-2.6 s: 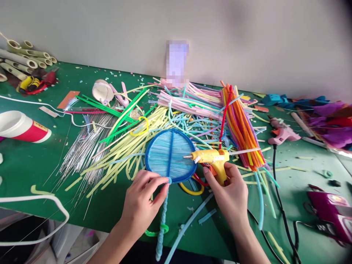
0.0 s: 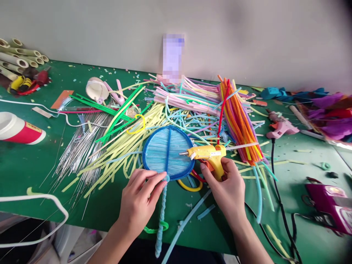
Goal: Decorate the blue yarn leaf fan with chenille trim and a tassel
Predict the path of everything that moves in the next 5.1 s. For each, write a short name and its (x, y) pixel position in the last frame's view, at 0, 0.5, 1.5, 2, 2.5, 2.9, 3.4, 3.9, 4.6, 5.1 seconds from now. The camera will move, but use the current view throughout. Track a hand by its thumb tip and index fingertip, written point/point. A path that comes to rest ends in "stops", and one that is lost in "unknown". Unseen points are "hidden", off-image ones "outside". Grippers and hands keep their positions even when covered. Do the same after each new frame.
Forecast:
blue yarn leaf fan: (168, 153) (168, 153) (168, 154) (168, 154) (168, 153) (168, 154) (169, 154) (170, 154) (178, 159) (182, 157)
yellow hot glue gun: (211, 155) (211, 155) (211, 155) (210, 155) (210, 155) (210, 155) (210, 155) (219, 154) (235, 124) (229, 130)
left hand: (161, 181)/(168, 176) (162, 180)/(166, 181) (162, 180)/(166, 179) (163, 181)/(166, 179) (161, 183)/(168, 178) (159, 180)/(165, 177) (163, 180)/(167, 180) (150, 149)/(143, 139) (165, 140)/(166, 135) (173, 140)/(168, 147)
right hand: (202, 163)/(214, 163) (201, 164)/(214, 164) (201, 164)/(214, 164) (201, 164)/(214, 163) (201, 164)/(214, 163) (201, 164)/(214, 163) (201, 164)/(214, 163) (207, 166)/(218, 162) (222, 130)/(239, 131) (220, 136)/(235, 136)

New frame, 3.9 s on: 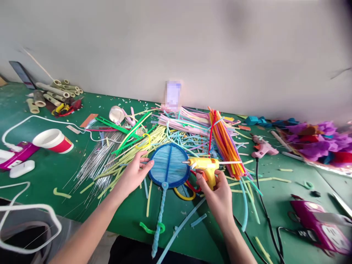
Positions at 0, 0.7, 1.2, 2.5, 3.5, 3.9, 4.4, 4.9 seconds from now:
blue yarn leaf fan: (168, 166) (174, 168) (177, 167) (170, 170) (165, 161) (163, 160) (165, 162) (165, 162)
yellow hot glue gun: (206, 166) (216, 144) (215, 149) (215, 144) (214, 153) (216, 160) stops
left hand: (153, 160)/(148, 153) (165, 153)/(166, 150) (171, 154)/(167, 159) (164, 151)/(165, 148) (159, 147)/(164, 148) (154, 144)/(161, 143) (156, 145)/(163, 145) (157, 145)/(163, 146)
right hand: (196, 175)/(206, 174) (207, 148)/(219, 149) (207, 152)/(218, 153) (216, 151)/(218, 150) (212, 159)/(204, 158) (166, 184)/(166, 183) stops

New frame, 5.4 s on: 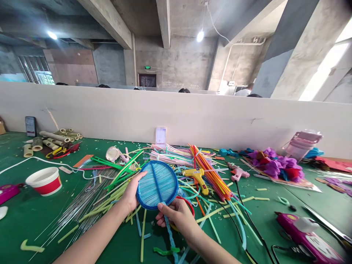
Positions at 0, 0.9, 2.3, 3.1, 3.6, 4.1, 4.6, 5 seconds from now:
blue yarn leaf fan: (157, 186) (157, 186) (157, 186) (156, 192) (151, 182) (145, 175) (155, 176) (150, 174)
short twisted green chenille piece: (167, 252) (167, 252) (167, 252) (167, 252) (167, 252) (177, 231) (186, 212) (192, 198)
left hand: (149, 172)/(154, 174) (149, 173)/(154, 174) (148, 172)/(153, 173) (151, 176)/(151, 173) (142, 171)/(144, 170) (134, 170)/(137, 166) (142, 173)/(143, 170) (136, 170)/(138, 167)
right hand: (158, 203)/(160, 211) (160, 201)/(160, 213) (159, 200)/(161, 211) (165, 205)/(161, 208) (178, 187)/(178, 193) (166, 196)/(170, 187) (175, 185)/(176, 187) (205, 170)/(204, 177)

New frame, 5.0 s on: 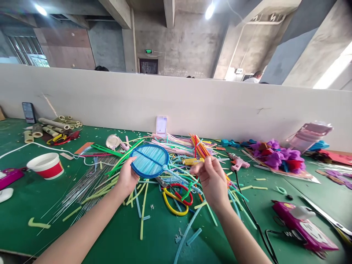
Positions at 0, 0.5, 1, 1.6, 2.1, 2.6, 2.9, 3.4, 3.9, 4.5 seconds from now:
blue yarn leaf fan: (150, 161) (141, 156) (137, 156) (139, 159) (168, 145) (219, 134) (212, 133) (200, 137) (178, 145) (144, 170)
short twisted green chenille piece: (193, 186) (183, 180) (195, 174) hidden hidden hidden hidden hidden hidden hidden
bunch of pale yellow-green chenille stems: (113, 186) (113, 186) (113, 186) (113, 186) (113, 186) (133, 162) (121, 172) stops
left hand: (136, 158)/(138, 155) (128, 153)/(132, 148) (123, 152)/(127, 149) (122, 149)/(131, 147) (137, 150)/(140, 151) (137, 170)/(138, 161) (161, 173)/(162, 174) (166, 174)/(167, 168) (149, 152)/(149, 154) (160, 168)/(164, 167)
right hand: (206, 158)/(205, 165) (190, 167)/(184, 165) (196, 160)/(194, 169) (186, 169)/(184, 175) (180, 170)/(176, 178) (203, 161)/(195, 164) (199, 161)/(192, 165) (192, 165)/(184, 168) (176, 172)/(167, 176) (176, 179)/(170, 181)

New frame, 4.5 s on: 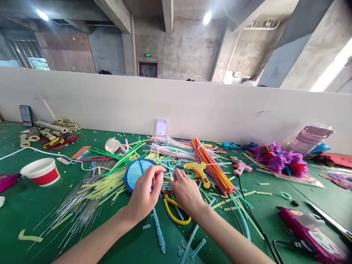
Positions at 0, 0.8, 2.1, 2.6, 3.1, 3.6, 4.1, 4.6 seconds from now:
light blue tassel: (168, 175) (182, 193) (147, 181) (159, 195) (166, 209) (167, 210) (159, 191) (167, 201)
left hand: (161, 174)/(165, 172) (177, 201)/(179, 203) (140, 161)/(140, 176) (157, 168)/(155, 184) (171, 181)/(165, 194) (175, 183)/(168, 195) (160, 171)/(155, 186) (175, 187)/(168, 197)
right hand: (177, 184)/(171, 187) (186, 184)/(186, 186) (184, 196)/(183, 204) (172, 200)/(169, 196) (173, 197)/(171, 196) (174, 196)/(173, 197) (179, 199)/(178, 201) (174, 201)/(175, 193)

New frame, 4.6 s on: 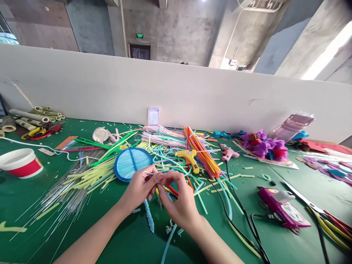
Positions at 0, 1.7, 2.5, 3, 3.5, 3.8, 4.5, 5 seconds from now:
light blue tassel: (155, 186) hidden hidden (215, 202) stops
light blue tassel: (81, 156) hidden (157, 151) (168, 175) (171, 174) (169, 200) (150, 197) (132, 189)
left hand: (164, 174)/(157, 183) (95, 148)/(88, 150) (149, 145)/(145, 133) (167, 174)/(167, 178) (155, 166)/(156, 162) (167, 174)/(169, 171) (152, 162)/(156, 169) (154, 224)/(160, 231)
right hand: (162, 187)/(163, 179) (189, 189)/(182, 183) (162, 166)/(163, 177) (169, 169)/(172, 171) (179, 155)/(181, 152) (163, 167)/(165, 163) (167, 193)/(163, 194) (165, 190)/(165, 193)

